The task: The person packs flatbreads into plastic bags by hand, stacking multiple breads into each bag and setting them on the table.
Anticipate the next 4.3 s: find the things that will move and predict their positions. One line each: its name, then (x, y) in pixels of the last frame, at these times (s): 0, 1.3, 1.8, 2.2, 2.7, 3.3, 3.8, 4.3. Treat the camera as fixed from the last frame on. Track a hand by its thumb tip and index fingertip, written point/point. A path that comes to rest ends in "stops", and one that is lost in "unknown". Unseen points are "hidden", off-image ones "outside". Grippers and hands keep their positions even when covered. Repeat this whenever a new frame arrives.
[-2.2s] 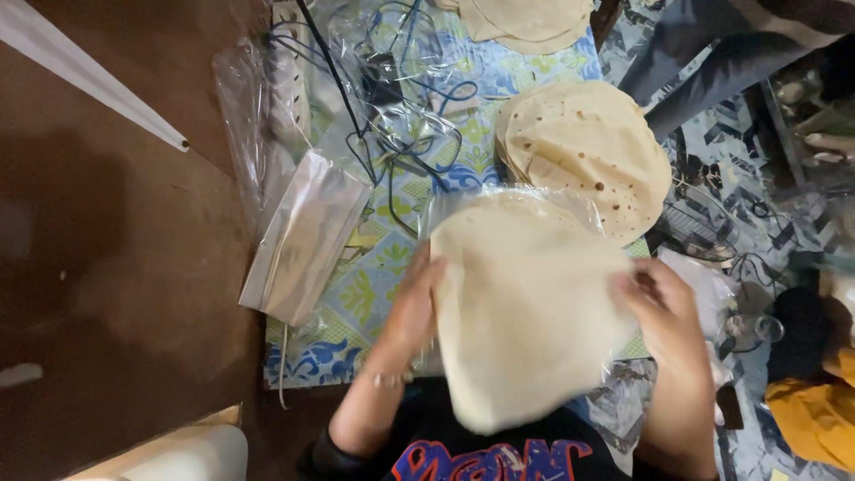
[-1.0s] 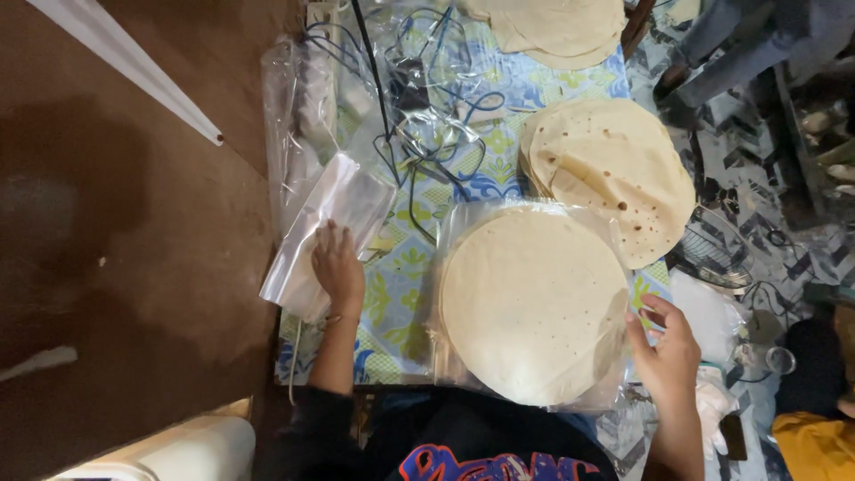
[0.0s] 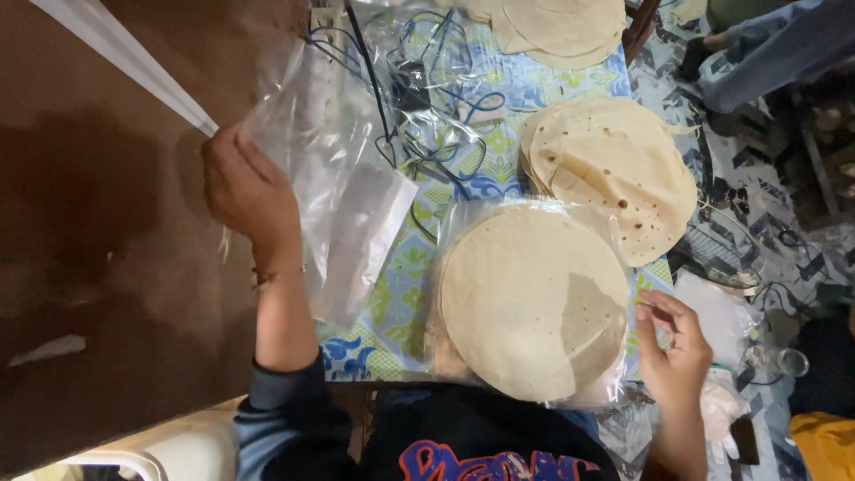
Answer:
clear plastic bag: (314, 167) (515, 287) (533, 291) (517, 291) (539, 283) (544, 299) (538, 300) (533, 303)
left hand: (240, 132)/(236, 126) (419, 286)/(406, 268) (544, 381)/(537, 322) (283, 254)/(295, 251) (325, 262)/(289, 239) (478, 290)/(461, 270) (463, 330)/(439, 292) (448, 354)/(431, 321)
right hand: (642, 309)/(655, 295) (601, 345)/(583, 342) (527, 363)/(552, 363) (633, 312)/(631, 316) (676, 308)/(666, 321) (657, 296)/(639, 314) (638, 330)/(636, 303) (614, 375)/(628, 345)

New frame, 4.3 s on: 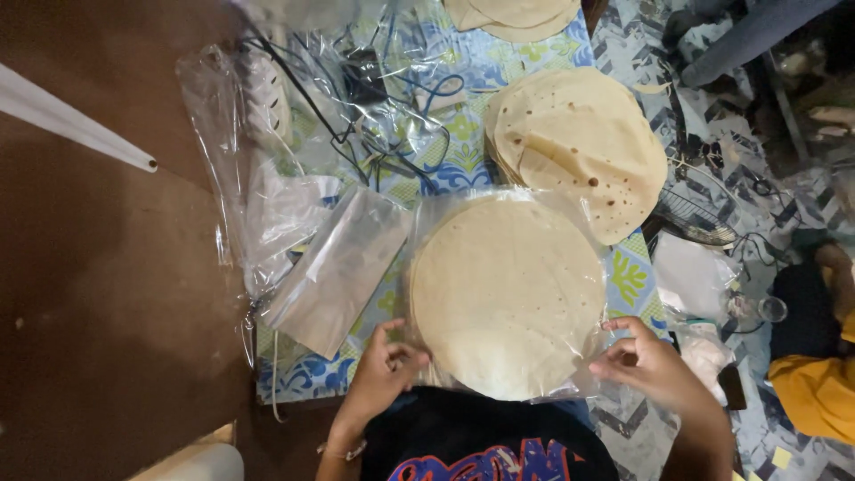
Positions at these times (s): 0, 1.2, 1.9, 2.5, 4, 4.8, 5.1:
flatbread with dark brown spots: (581, 151) (597, 414) (517, 297) stops
clear plastic bag: hidden hidden hidden (338, 258) (525, 314) (514, 289) (516, 292)
left hand: (426, 358)/(406, 324) (496, 410)/(503, 380) (431, 307)/(416, 284) (300, 263)/(301, 257) (491, 290)/(471, 260) (437, 297)/(406, 270) (431, 334)/(410, 306)
right hand: (594, 359)/(605, 326) (718, 278)/(735, 237) (586, 289)/(615, 269) (628, 288)/(643, 271) (633, 340)/(614, 343) (619, 249)/(612, 234) (609, 327)/(634, 286)

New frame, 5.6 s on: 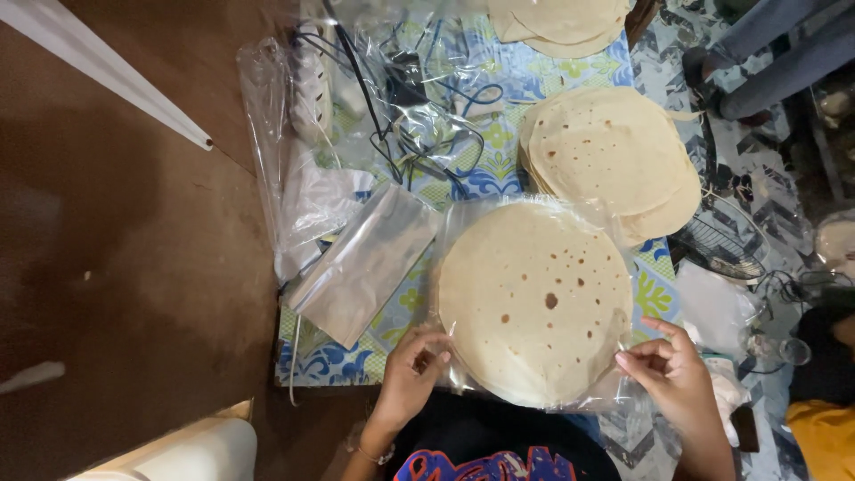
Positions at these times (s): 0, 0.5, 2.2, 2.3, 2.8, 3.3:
lightly speckled flatbread: (605, 151) (605, 151) (635, 301) (598, 268) (525, 292) (529, 298)
left hand: (447, 356)/(446, 337) (520, 284)/(513, 252) (508, 306)/(517, 293) (489, 305)/(503, 297) (415, 314)/(423, 296) (385, 264)/(375, 250)
right hand: (623, 357)/(642, 323) (565, 272)/(581, 234) unknown

